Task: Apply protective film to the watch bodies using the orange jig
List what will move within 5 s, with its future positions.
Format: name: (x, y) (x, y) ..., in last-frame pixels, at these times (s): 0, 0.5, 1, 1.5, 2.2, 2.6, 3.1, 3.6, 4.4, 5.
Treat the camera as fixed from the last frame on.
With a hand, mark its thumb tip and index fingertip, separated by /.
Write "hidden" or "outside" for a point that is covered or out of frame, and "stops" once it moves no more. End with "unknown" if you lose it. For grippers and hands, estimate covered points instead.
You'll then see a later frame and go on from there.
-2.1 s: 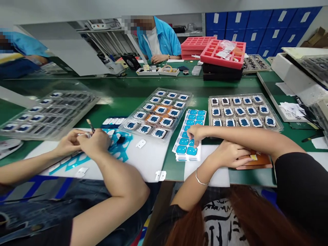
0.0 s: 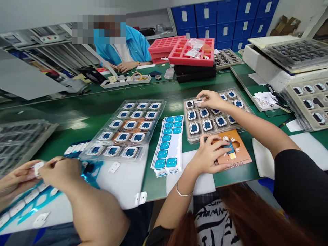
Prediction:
white watch body: (200, 101) (234, 140) (233, 141) (229, 145) (228, 147) (230, 147) (241, 123) (201, 99) stops
blue protective film: (229, 148) (230, 149) (230, 148) hidden hidden hidden (241, 122) hidden hidden hidden
blue protective film: (172, 162) (172, 162) (172, 162) (172, 162) (172, 162) (172, 162) (172, 162) (172, 162) (170, 163) (201, 154)
left hand: (233, 168)/(231, 150) (233, 166)/(231, 150) (232, 163)/(230, 151) (231, 156)/(224, 141) (229, 155)/(225, 141) (233, 160)/(232, 137) (233, 161)/(235, 146) (235, 166)/(234, 150) (234, 165)/(233, 151) (232, 163)/(232, 150)
right hand: (200, 107)/(198, 100) (238, 147)/(230, 142) (240, 146)/(235, 140) (235, 153)/(232, 143) (234, 153)/(230, 145) (233, 152)/(230, 141) (245, 128)/(240, 116) (202, 103)/(198, 97) (179, 166)/(170, 159) (205, 143)/(204, 143)

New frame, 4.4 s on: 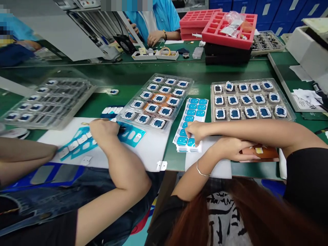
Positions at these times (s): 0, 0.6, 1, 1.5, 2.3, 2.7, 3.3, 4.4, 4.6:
white watch body: (218, 88) (218, 88) (218, 88) (218, 88) (219, 88) (257, 114) (260, 133) (257, 137) (258, 137)
blue protective film: (192, 142) (226, 141) (257, 139) (257, 142) (256, 142) (256, 140) (258, 140) hidden hidden
left hand: (258, 160)/(258, 146) (256, 157)/(257, 144) (258, 150)/(251, 143) (259, 156)/(256, 144) (256, 156)/(256, 144) (257, 152)/(256, 144) (255, 148)/(253, 142) (258, 148)/(254, 135) (258, 148)/(255, 138)
right hand: (198, 147)/(191, 139) (236, 130)/(237, 129) (266, 144)/(260, 147) (255, 114)/(246, 118) (216, 93)/(214, 88) (261, 113)/(253, 110) (269, 141)/(263, 134) (262, 145)/(260, 136) (262, 145)/(259, 137)

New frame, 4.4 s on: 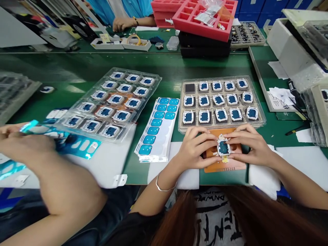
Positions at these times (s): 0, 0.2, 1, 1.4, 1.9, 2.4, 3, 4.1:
clear tray of watch bodies: (111, 104) (111, 104) (111, 104) (111, 104) (111, 104) (111, 104) (113, 101) (218, 105)
white watch body: (223, 147) (224, 147) (225, 148) (220, 132) (188, 83) hidden hidden hidden
left hand: (223, 159)/(220, 145) (223, 160)/(221, 149) (220, 155)/(216, 151) (223, 163)/(226, 154) (224, 163)/(224, 153) (225, 165)/(225, 153) (224, 164)/(223, 153) (213, 139)/(215, 139)
right hand: (228, 156)/(226, 145) (228, 155)/(226, 146) (229, 154)/(228, 144) (224, 134)/(222, 130) (193, 86)/(194, 86) (153, 77)/(159, 75) (148, 63)/(154, 67) (259, 123)/(266, 114)

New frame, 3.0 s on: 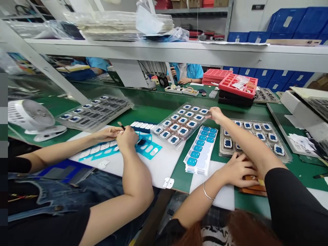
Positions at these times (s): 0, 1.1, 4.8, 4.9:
orange jig with black slots: hidden (185, 128) (232, 176) (258, 191)
clear tray of watch bodies: (180, 124) (253, 137) (251, 135) (251, 135)
left hand: (258, 185)/(255, 177) (251, 159)/(250, 161) unknown
right hand: (206, 107)/(207, 108) (285, 155)/(289, 150) (248, 175)/(229, 152) (272, 198)/(257, 171)

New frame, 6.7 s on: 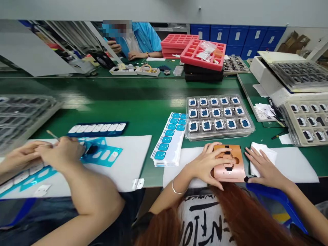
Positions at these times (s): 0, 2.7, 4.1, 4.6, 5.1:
orange jig with black slots: (228, 163) (236, 157) stops
blue strip of white films: hidden hidden (135, 125) (140, 128) (158, 115)
left hand: (225, 193)/(234, 161) (169, 134)/(166, 136) (158, 135)/(152, 132) (159, 137)/(156, 131) (152, 126)/(155, 118)

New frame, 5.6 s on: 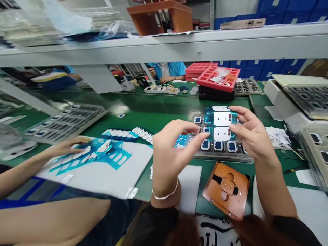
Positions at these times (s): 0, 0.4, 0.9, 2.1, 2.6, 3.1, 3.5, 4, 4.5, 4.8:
orange jig with black slots: (227, 189) (227, 189) (227, 189) (227, 189) (227, 189) (227, 189) (227, 189) (229, 192) (229, 183) (227, 182)
blue strip of white films: (220, 124) (214, 118) (208, 113) (200, 117) (206, 113) (175, 127) (164, 157) stops
dark-backed white film piece: (221, 134) (217, 129) (217, 125) (221, 121) (231, 118) (245, 114) (241, 129) (239, 188) (230, 180) (228, 180)
left hand: (211, 136)/(207, 132) (217, 124)/(211, 128) (217, 121)/(209, 129) (220, 123)/(215, 131) (214, 120)/(204, 131) (179, 141)/(177, 144) (169, 168)/(163, 176) (223, 212)/(235, 178) (227, 211)/(229, 174) (224, 210)/(228, 186)
right hand: (228, 124)/(227, 107) (227, 125)/(234, 109) (214, 133)/(216, 120) (221, 127)/(227, 116) (235, 115)/(240, 108) (252, 110)/(255, 100) (251, 129)/(249, 123) (246, 195)/(242, 186) (236, 185)/(231, 178) (236, 186)/(229, 179)

